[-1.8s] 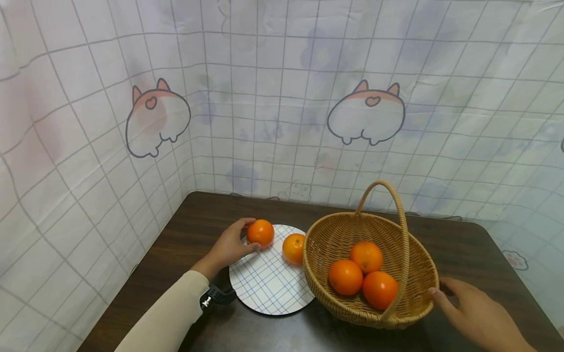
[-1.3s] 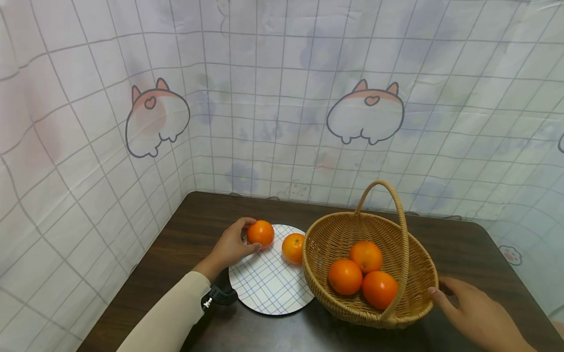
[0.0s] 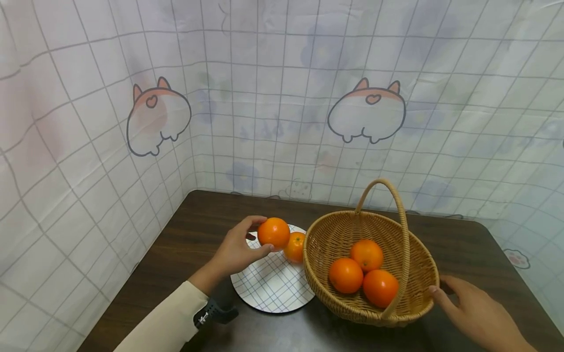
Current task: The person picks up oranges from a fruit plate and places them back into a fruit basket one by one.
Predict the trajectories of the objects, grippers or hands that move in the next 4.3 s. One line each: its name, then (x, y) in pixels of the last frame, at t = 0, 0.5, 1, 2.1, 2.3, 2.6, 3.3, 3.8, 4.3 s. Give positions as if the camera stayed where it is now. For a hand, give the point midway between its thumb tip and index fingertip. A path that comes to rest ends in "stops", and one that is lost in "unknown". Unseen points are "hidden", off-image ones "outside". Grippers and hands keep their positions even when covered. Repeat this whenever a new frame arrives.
orange: (274, 234) (282, 231) (293, 230) (313, 231) (314, 232) (316, 233) (336, 254) stops
left hand: (270, 232) (279, 229) (289, 227) (306, 228) (308, 229) (310, 229) (304, 233) (293, 236) (285, 238)

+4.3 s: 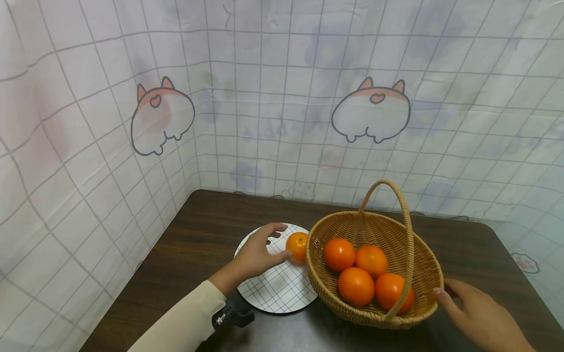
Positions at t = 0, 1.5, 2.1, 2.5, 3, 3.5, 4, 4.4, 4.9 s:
orange: (299, 247) (299, 247) (298, 247) (297, 248) (289, 251) (284, 249) (281, 245) (284, 240) (290, 236)

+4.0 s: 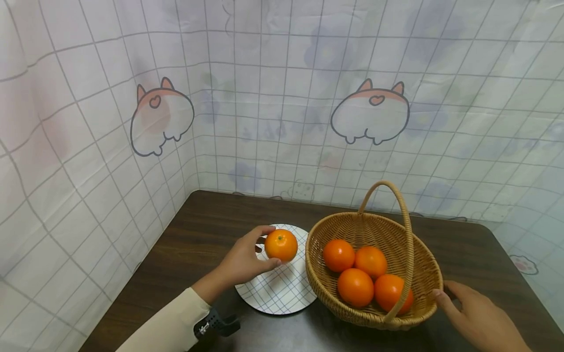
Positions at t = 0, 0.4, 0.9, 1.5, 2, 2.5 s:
orange: (281, 245) (284, 240) (291, 236) (314, 242) (322, 249) (329, 273)
left hand: (278, 242) (280, 238) (286, 234) (308, 239) (317, 243) (316, 242)

